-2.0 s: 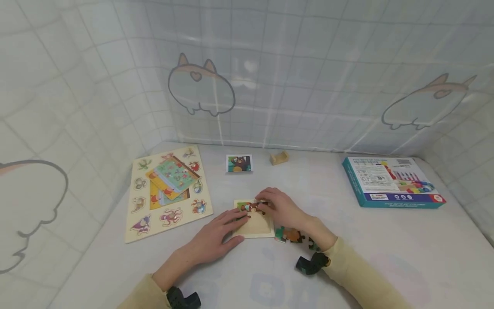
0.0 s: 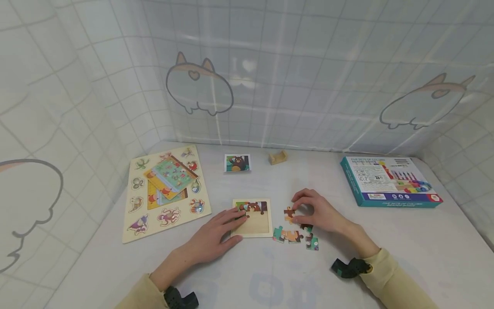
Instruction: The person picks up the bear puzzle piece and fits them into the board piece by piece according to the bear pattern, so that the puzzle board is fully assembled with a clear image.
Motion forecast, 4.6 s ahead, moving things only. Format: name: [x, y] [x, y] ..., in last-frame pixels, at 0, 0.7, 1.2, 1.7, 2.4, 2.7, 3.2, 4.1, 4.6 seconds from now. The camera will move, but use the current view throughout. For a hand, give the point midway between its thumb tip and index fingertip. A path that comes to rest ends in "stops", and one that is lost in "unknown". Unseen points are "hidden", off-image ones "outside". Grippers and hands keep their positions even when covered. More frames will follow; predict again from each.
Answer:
brown and orange puzzle piece: [289, 214] [289, 213] [289, 213] [287, 210] [259, 211] [254, 214] stops
right hand: [286, 218] [286, 216] [287, 216] [285, 212] [256, 212] [253, 213] [251, 217] stops

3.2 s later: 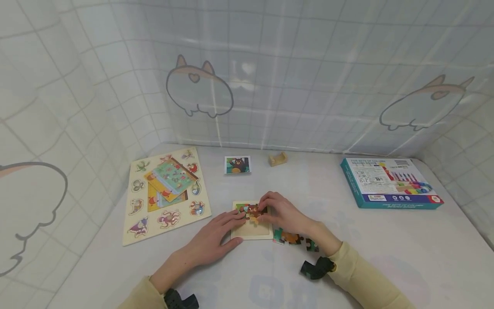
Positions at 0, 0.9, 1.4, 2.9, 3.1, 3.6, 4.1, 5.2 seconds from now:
right hand: [252, 218] [252, 221] [250, 221] [247, 217] [246, 217] [246, 217] [254, 214] [301, 227]

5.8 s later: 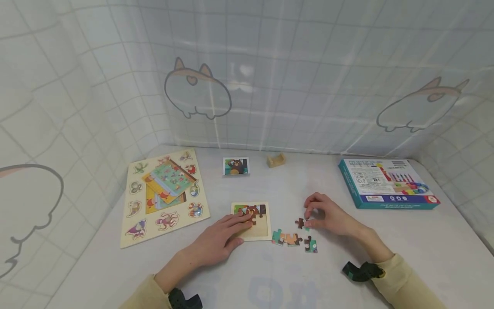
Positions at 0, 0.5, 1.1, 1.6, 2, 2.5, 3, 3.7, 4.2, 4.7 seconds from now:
dark brown puzzle piece: [302, 223] [301, 219] [301, 216] [301, 216] [300, 218] [301, 217] [299, 211] [261, 208] [261, 212] [262, 218]
right hand: [300, 225] [298, 223] [297, 220] [297, 219] [298, 219] [298, 221] [296, 214] [257, 210] [256, 215] [255, 221]

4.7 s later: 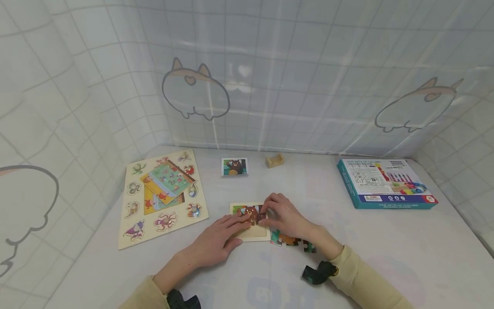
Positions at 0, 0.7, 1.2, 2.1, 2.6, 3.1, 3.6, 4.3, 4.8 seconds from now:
left hand: [240, 235] [240, 233] [241, 233] [243, 235] [242, 235] [244, 231] [243, 230] [234, 224] [232, 223]
right hand: [254, 221] [254, 223] [253, 222] [255, 219] [270, 226] [275, 240] [272, 235] [274, 236] [276, 232]

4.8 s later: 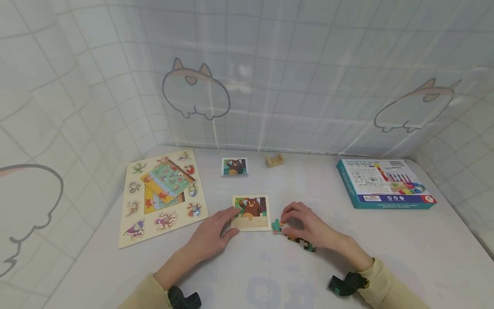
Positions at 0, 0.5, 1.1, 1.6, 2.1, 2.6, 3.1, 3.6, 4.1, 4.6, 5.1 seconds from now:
teal and orange corner puzzle piece: [277, 227] [262, 215] [243, 216] stops
right hand: [276, 231] [261, 220] [242, 222] [240, 222] [239, 222] [239, 221] [240, 220] [240, 220] [240, 222] [260, 221] [286, 223]

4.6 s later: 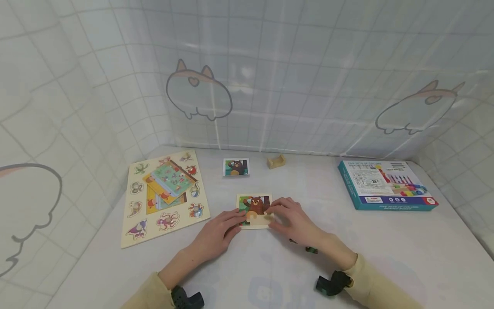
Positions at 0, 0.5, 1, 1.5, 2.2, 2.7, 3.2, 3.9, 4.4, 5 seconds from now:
mostly orange puzzle piece: [293, 240] [293, 240] [294, 235] [294, 228] [294, 225] [293, 224] [293, 224] [268, 220] [253, 221] [254, 221]
green and brown corner puzzle piece: [312, 249] [312, 249] [312, 249] [312, 249] [312, 249] [312, 249] [312, 249] [290, 235] [278, 237] [278, 237]
right hand: [261, 222] [287, 224] [292, 235] [291, 229] [291, 228] [291, 227] [291, 227] [266, 223] [251, 225] [251, 225]

